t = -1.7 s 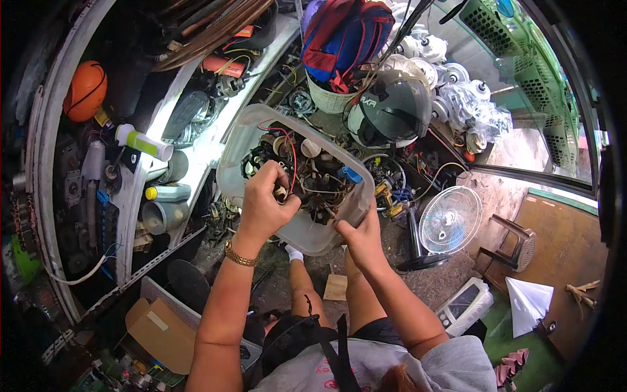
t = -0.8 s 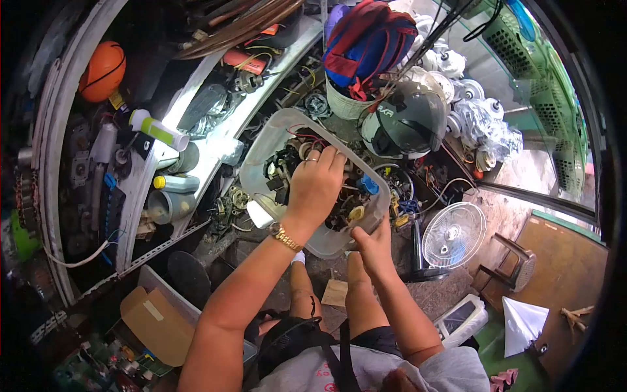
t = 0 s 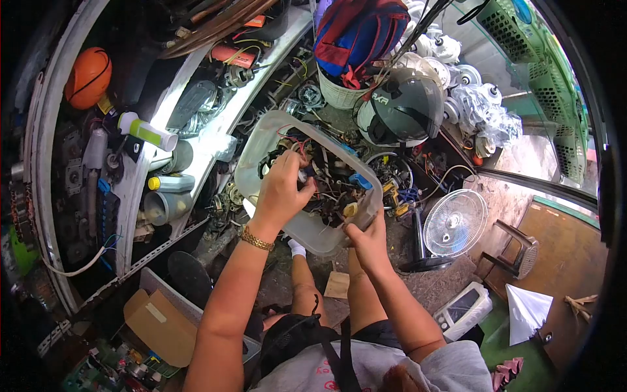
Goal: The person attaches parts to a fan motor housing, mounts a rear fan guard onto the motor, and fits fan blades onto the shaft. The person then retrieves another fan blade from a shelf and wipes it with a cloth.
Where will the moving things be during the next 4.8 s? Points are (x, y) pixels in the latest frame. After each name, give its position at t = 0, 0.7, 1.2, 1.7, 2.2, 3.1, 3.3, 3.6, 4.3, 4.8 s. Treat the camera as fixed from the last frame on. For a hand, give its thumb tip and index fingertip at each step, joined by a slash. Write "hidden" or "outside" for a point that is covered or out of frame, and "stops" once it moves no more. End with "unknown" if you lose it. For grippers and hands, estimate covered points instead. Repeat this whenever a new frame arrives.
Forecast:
translucent plastic tub of spare parts: (309, 181) (309, 180) (315, 180) (314, 177) (324, 184) (325, 177) stops
black switch with white knob: (302, 176) (298, 175) (292, 180) (300, 162) (300, 162) hidden hidden hidden hidden hidden
small yellow knob: (351, 210) (351, 210) (351, 210) (351, 210) (331, 202) (314, 196) (323, 200) (325, 200) (321, 196) (318, 194)
left hand: (308, 178)/(301, 166) (308, 178)/(293, 170) (296, 184)/(289, 177) (314, 190)/(306, 163) (353, 215)/(361, 204) (318, 196)/(315, 192) (329, 201)/(324, 197) (330, 200)/(323, 196) (326, 200)/(319, 194) (322, 195)/(316, 191)
right hand: (348, 229)/(372, 190) (349, 225)/(371, 188) (352, 223)/(371, 190) (350, 221)/(370, 189) (353, 225)/(366, 207) (339, 192)/(349, 189) (337, 196)/(347, 187) (324, 193)/(324, 193) (319, 190)/(319, 192) (316, 187)/(317, 189)

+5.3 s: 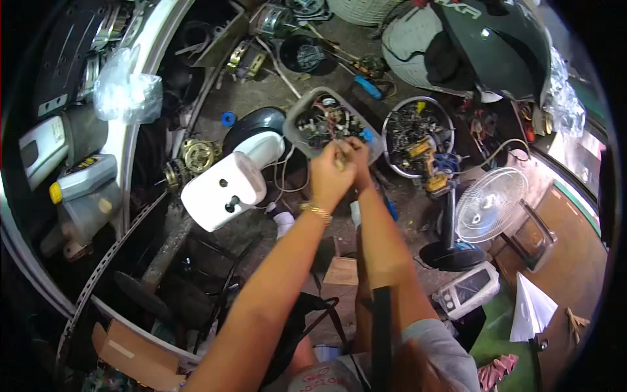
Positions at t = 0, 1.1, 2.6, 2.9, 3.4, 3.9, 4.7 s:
translucent plastic tub of spare parts: (332, 126) (380, 164) hidden hidden hidden hidden hidden
small yellow knob: (340, 160) hidden hidden hidden hidden (219, 247) (214, 220)
right hand: (335, 139)/(333, 143) (430, 219)/(427, 207) unknown

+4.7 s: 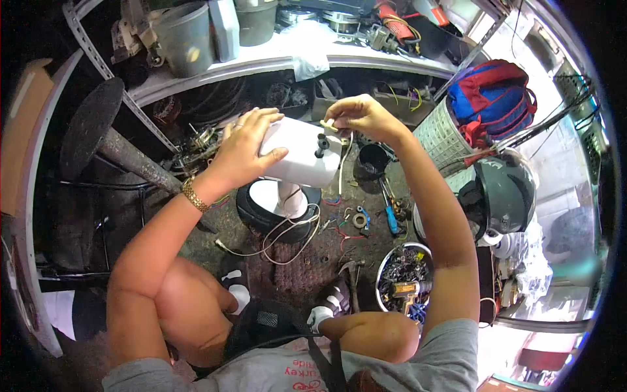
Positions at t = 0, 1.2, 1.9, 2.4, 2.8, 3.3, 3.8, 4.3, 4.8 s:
small yellow knob: (330, 124) (315, 135) (324, 138) (299, 110) stops
white fan body with black base and cord: (291, 167) (300, 160) (292, 165) (290, 170) (286, 161) (287, 159) (276, 151) (278, 155) (268, 151)
left hand: (284, 149)/(277, 114) (283, 169)/(284, 115) (274, 169)/(282, 112) (272, 202)/(269, 183) (298, 189)/(297, 178) (316, 186)/(311, 171) (302, 166)/(295, 159) (291, 170)/(293, 153) (285, 159)/(278, 153)
right hand: (335, 129)/(327, 121) (333, 142)/(328, 134) (326, 136)/(339, 132) (402, 198)/(401, 202) (372, 265)/(372, 263) (313, 219)/(321, 208) (358, 213)/(362, 211) (394, 218)/(385, 213) (345, 245)/(334, 248)

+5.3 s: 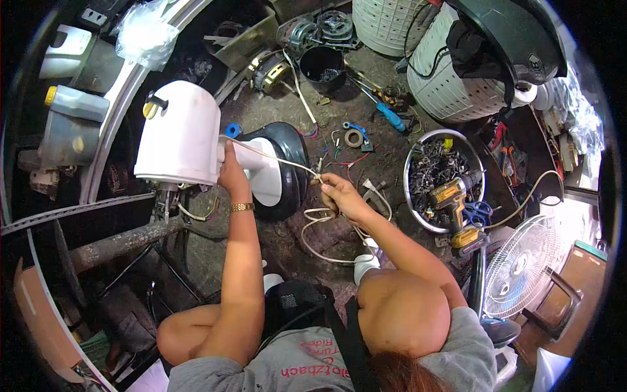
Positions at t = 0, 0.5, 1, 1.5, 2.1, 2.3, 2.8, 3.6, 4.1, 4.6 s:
white wire fan guard with open hub: (522, 267) (522, 267) (522, 267) (522, 267) (522, 267) (522, 267) (524, 273) (521, 266) (479, 213) (464, 208)
left hand: (230, 142)/(224, 147) (310, 181)/(316, 182) (209, 133)/(214, 127) (213, 140)/(217, 134) (229, 128)/(233, 120) (253, 132)/(238, 123) (296, 191)/(278, 175) (342, 197)/(340, 180) (420, 220)/(414, 189) (398, 223)/(396, 198)
right hand: (320, 187)/(313, 187) (317, 189)/(321, 193) (311, 198)/(314, 199) (320, 213)/(317, 204) outside outside (510, 259)/(502, 263) (501, 271)/(502, 266) (448, 291)/(458, 275) (508, 272)/(512, 279)

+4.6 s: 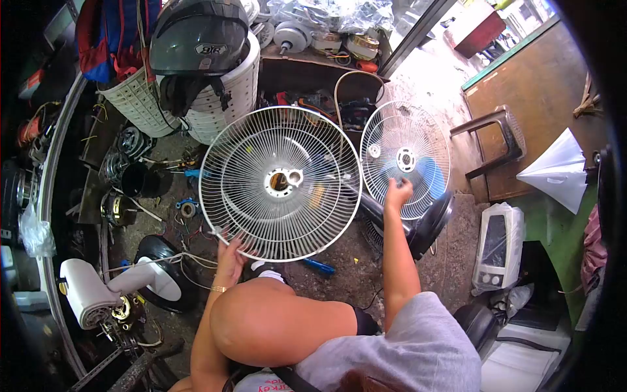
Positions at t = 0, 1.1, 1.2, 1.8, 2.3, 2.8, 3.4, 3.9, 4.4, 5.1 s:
white fan body with black base and cord: (113, 286) (113, 286) (113, 286) (113, 286) (113, 286) (113, 286) (105, 283) (101, 250) (87, 274) (87, 274)
white wire rear fan guard: (406, 160) (336, 147) (261, 167) (77, 294) (52, 326) (107, 306) (100, 155) (95, 231) (96, 302) (77, 301)
left hand: (238, 240)/(228, 225) (254, 243)/(223, 196) (268, 264)/(235, 195) (97, 369)/(90, 306) unknown
right hand: (390, 177)/(402, 176) (318, 199)/(317, 183) (258, 220)/(250, 197) (248, 295)/(196, 276) (137, 247)/(113, 260) unknown

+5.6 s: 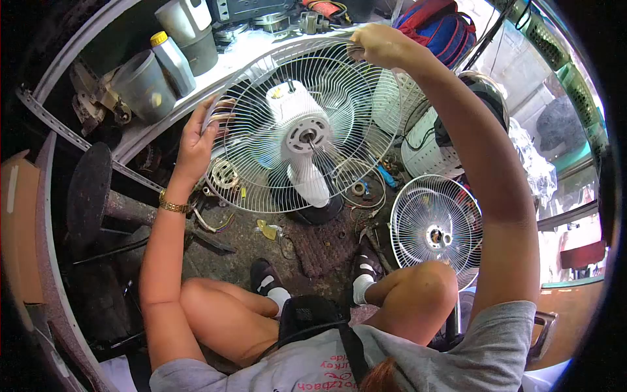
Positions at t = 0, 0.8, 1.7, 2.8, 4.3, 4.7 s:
small fan guard lock nut: hidden hidden hidden (340, 151) (303, 135) (311, 138)
left hand: (216, 121)/(220, 97) (302, 139)/(322, 159) (282, 120)/(309, 124) (279, 122)/(313, 131) (274, 125)/(303, 123) (284, 126)/(312, 135)
right hand: (355, 58)/(354, 52) (351, 53)/(353, 46) (456, 145)/(457, 133) (336, 161)/(351, 144) (299, 130)/(316, 125) (322, 129)/(334, 119)

